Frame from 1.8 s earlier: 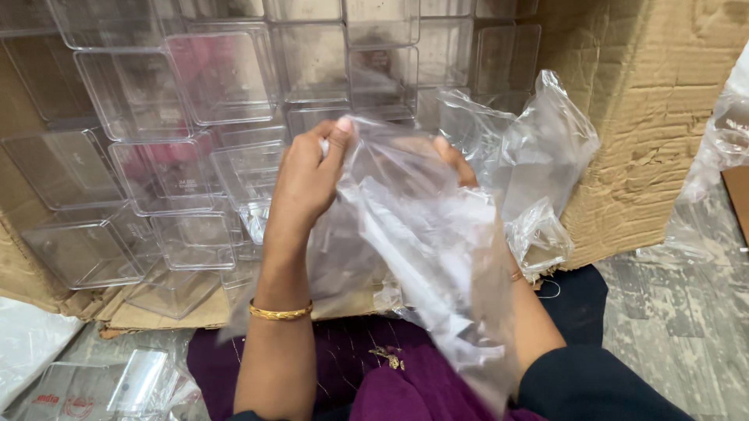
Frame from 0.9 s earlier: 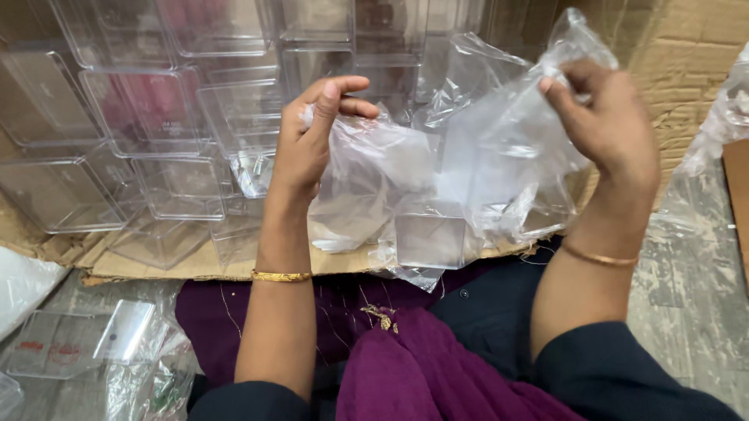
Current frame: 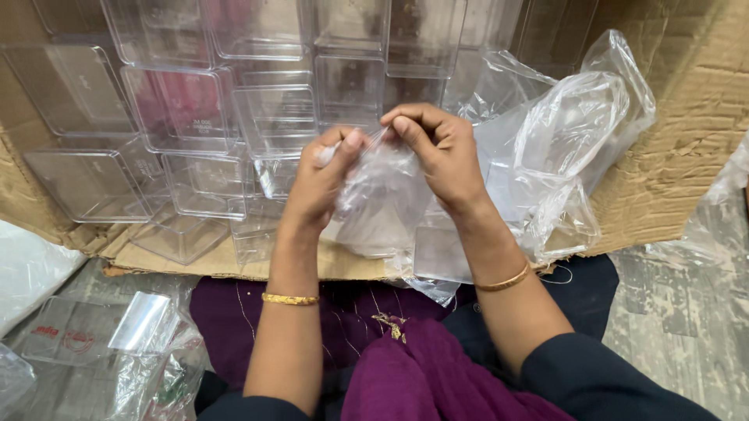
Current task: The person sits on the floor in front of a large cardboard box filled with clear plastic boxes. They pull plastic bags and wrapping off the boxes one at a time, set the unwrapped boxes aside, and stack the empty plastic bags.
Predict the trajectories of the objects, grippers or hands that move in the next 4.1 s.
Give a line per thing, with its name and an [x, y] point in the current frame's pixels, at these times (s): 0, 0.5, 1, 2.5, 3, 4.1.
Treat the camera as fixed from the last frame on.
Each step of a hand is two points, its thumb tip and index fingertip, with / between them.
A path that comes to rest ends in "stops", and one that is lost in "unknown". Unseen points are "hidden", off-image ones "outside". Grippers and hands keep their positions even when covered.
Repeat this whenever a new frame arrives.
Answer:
clear plastic bag: [380, 193] [310, 187] [314, 195] [381, 219] [401, 191] [384, 192]
clear plastic box: [277, 117] [277, 117] [304, 125] [396, 212] [411, 196] [393, 201]
bunch of clear plastic bags: [363, 222] [298, 217] [306, 237] [350, 301] [370, 281] [349, 270]
left hand: [357, 137]/[365, 150] [256, 125]/[239, 123] [254, 113]/[254, 95] [330, 102]/[368, 113] [331, 160]/[401, 149] [353, 158]/[364, 149]
right hand: [398, 123]/[388, 122] [337, 88]/[327, 86] [359, 110]/[346, 98] [432, 167]/[389, 150] [457, 159]/[431, 136] [428, 262]/[417, 138]

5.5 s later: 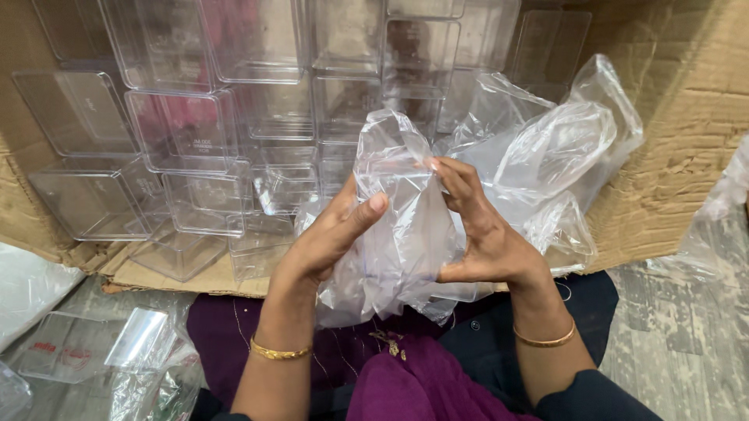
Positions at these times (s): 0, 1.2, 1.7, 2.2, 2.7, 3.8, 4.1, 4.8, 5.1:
clear plastic bag: [398, 210] [386, 177] [392, 159] [422, 160] [423, 175] [418, 170] stops
clear plastic box: [404, 228] [386, 195] [391, 176] [426, 178] [425, 182] [415, 183] stops
bunch of clear plastic bags: [339, 281] [338, 272] [339, 269] [338, 248] outside [262, 321] [269, 328] [249, 336] [251, 336]
clear plastic box: hidden hidden hidden hidden [271, 236] [284, 246] [316, 253] [224, 244] [230, 240]
clear plastic lid: hidden hidden hidden hidden hidden hidden hidden [357, 225] [344, 244]
left hand: [381, 203]/[384, 158] [367, 193]/[354, 140] [363, 196]/[317, 136] [251, 212]/[286, 192] [105, 364]/[113, 364] [261, 264]/[251, 246] [278, 273]/[272, 239] [179, 295]/[238, 234] [184, 284]/[239, 230]
right hand: [425, 284]/[434, 165] [423, 232]/[432, 130] [400, 187]/[420, 145] [421, 170]/[447, 140] [421, 165]/[454, 121] [354, 236]/[352, 218] [374, 216]/[363, 217] [331, 229]/[329, 207] [327, 257]/[329, 244]

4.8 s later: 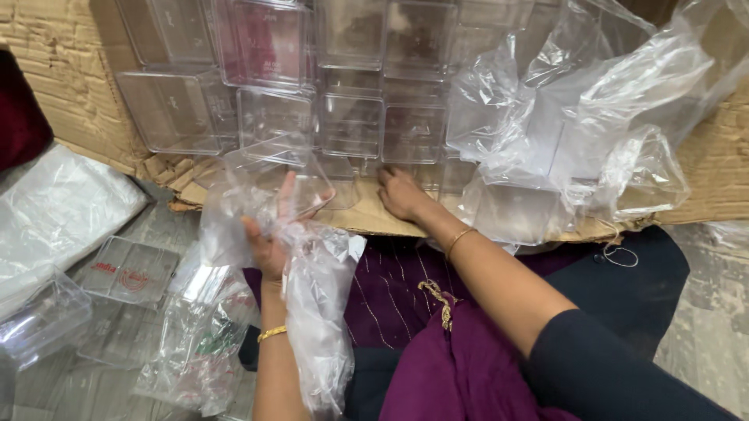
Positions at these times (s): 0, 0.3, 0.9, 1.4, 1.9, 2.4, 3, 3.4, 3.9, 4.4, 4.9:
bunch of clear plastic bags: [302, 275] [303, 275] [307, 270] [319, 276] [325, 270] [322, 268] [333, 259] [336, 264] [305, 269] [329, 273] [327, 273]
clear plastic box: [281, 181] [287, 178] [328, 184] [347, 199] [348, 193] [352, 194] [382, 195] [386, 193] [300, 165] [327, 168] [330, 168]
clear plastic lid: [404, 185] [392, 199] [346, 173] [350, 195] [351, 189] [356, 191] [382, 183] [385, 176] [290, 141] [322, 142] [325, 141]
left hand: [240, 222]/[293, 174] [245, 212]/[295, 171] [280, 209]/[335, 187] [317, 215]/[339, 177] [320, 212]/[337, 177] [331, 213]/[341, 181] [365, 189]/[345, 167] [368, 200]/[354, 184] [282, 187]/[264, 159] [311, 189]/[290, 160] [309, 188]/[292, 158]
right hand: [377, 187]/[375, 165] [375, 211]/[376, 199] [376, 159]/[360, 139] [366, 236]/[361, 123] [362, 242]/[350, 142] [361, 244]/[351, 146] [388, 174]/[395, 120] [399, 157]/[396, 157] [382, 198]/[385, 181] [376, 190]/[381, 161] [381, 194]/[387, 185]

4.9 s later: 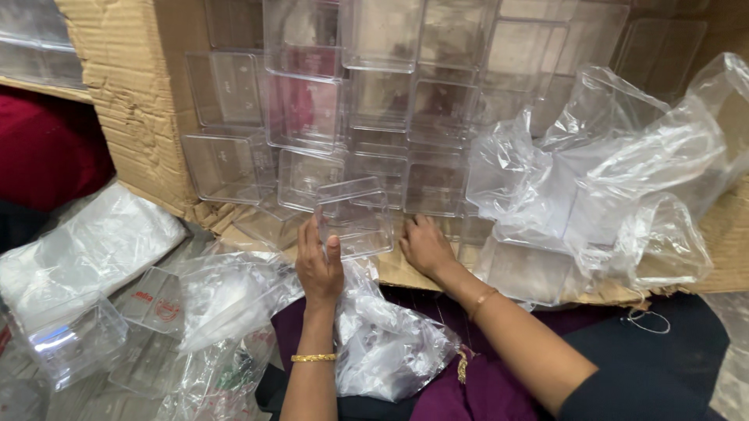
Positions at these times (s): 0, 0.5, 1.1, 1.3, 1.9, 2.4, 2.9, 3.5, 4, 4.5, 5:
bunch of clear plastic bags: [345, 322] [339, 324] [349, 323] [354, 323] [356, 326] [365, 303] [373, 298] stops
clear plastic box: [355, 218] [332, 206] [373, 208] [383, 220] [377, 256] [474, 208] [412, 248] [383, 227] [399, 233] stops
clear plastic lid: [351, 193] [347, 197] [390, 190] [404, 200] hidden hidden hidden hidden hidden hidden hidden
clear plastic lid: [427, 234] [404, 247] [414, 233] [418, 244] [430, 256] [466, 283] [474, 328] stops
left hand: [334, 237]/[319, 206] [309, 234]/[316, 223] [335, 235]/[322, 207] [338, 234]/[328, 209] [325, 227]/[328, 210] [368, 207]/[368, 190] [365, 223]/[387, 195] [339, 201]/[405, 203] [359, 202]/[407, 207] [362, 200]/[410, 208] [366, 200]/[409, 209]
right hand: [402, 240]/[409, 232] [425, 235]/[413, 242] [415, 206]/[416, 211] [422, 216]/[415, 216] [442, 230]/[436, 228] [501, 190]/[484, 198] [401, 202]/[401, 203] [392, 235]/[396, 184] [417, 273]/[422, 174] [413, 282]/[410, 184] [413, 283]/[410, 188]

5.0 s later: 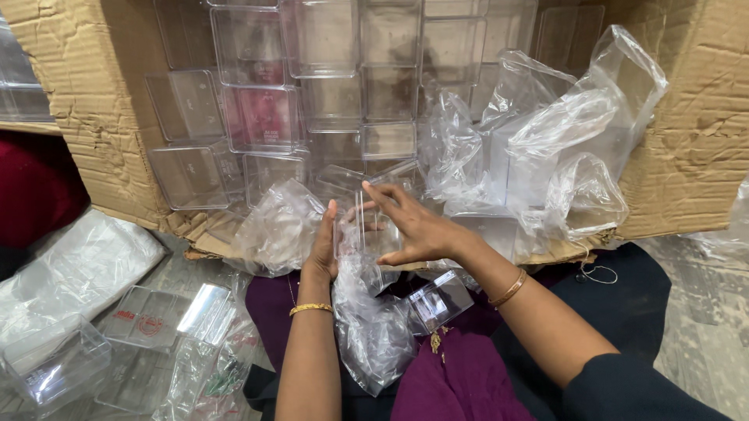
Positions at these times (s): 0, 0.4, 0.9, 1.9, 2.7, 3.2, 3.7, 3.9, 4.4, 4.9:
bunch of clear plastic bags: [349, 290] [350, 290] [349, 284] [350, 288] [352, 287] [345, 282] [344, 275] [345, 278] [341, 291] [337, 291]
clear plastic box: [365, 228] [369, 226] [371, 225] [383, 213] [376, 207] [399, 196] [379, 228] stops
clear plastic bag: hidden hidden hidden hidden hidden hidden [363, 291] [362, 276] [366, 266] [379, 236]
left hand: [330, 199]/[373, 205] [336, 201]/[375, 208] [336, 204]/[369, 204] [369, 230]/[368, 206] [363, 223]/[361, 197] [327, 205]/[313, 177] [322, 185]/[366, 180] [338, 194]/[353, 167] [332, 225]/[334, 244] [342, 203]/[335, 200]
right hand: [380, 269]/[367, 182] [377, 271]/[369, 185] [381, 263]/[370, 178] [391, 194]/[399, 174] [391, 232]/[395, 202] [394, 236]/[408, 203] [390, 204]/[389, 190] [371, 216]/[367, 210] [402, 222]/[394, 234] [415, 203]/[409, 187]

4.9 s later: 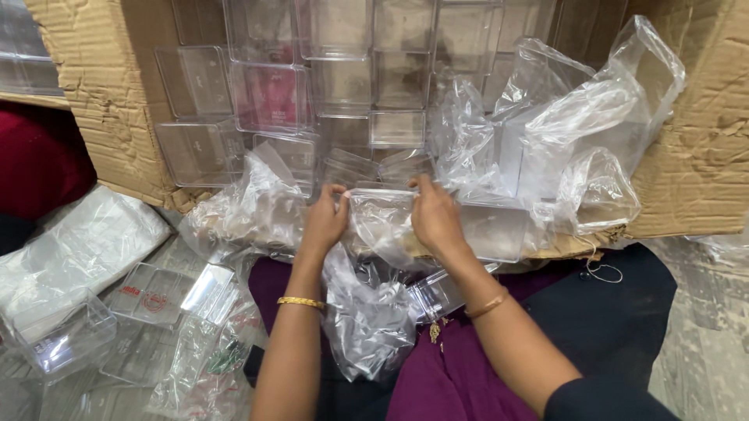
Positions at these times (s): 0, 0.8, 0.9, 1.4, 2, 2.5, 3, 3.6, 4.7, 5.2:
bunch of clear plastic bags: [339, 281] [294, 217] [285, 197] [353, 246] [354, 243] [352, 248] [345, 239] [312, 208] [319, 184] [360, 202]
clear plastic box: [383, 216] [403, 220] [395, 294] [545, 98] [551, 108] [551, 108] [551, 108] [551, 108] [551, 108] hidden
clear plastic bag: [383, 228] [417, 263] [385, 282] [562, 93] [570, 105] [570, 105] [570, 105] [570, 105] [570, 105] hidden
clear plastic bag: hidden hidden hidden [376, 261] [386, 252] [407, 258] [410, 242] [412, 199] [463, 233] [537, 87]
clear plastic box: [398, 127] [398, 127] [398, 127] [398, 127] [398, 127] [398, 127] [398, 127] [395, 136] [439, 195] [526, 84]
left hand: [348, 193]/[341, 190] [363, 159]/[367, 155] [372, 165]/[373, 166] [376, 189]/[377, 175] [352, 177]/[376, 166] [364, 191]/[369, 186] [377, 191]/[381, 202] [361, 154]/[358, 145] [396, 144]/[398, 166] [393, 153]/[401, 146]
right hand: [421, 196]/[414, 181] [440, 170]/[393, 177] [430, 198]/[379, 214] [644, 95]/[599, 92] [400, 216]/[400, 188] [426, 182]/[416, 176] [437, 165]/[426, 169] [429, 129]/[426, 123] [441, 158]/[422, 160] [601, 58]/[571, 56]

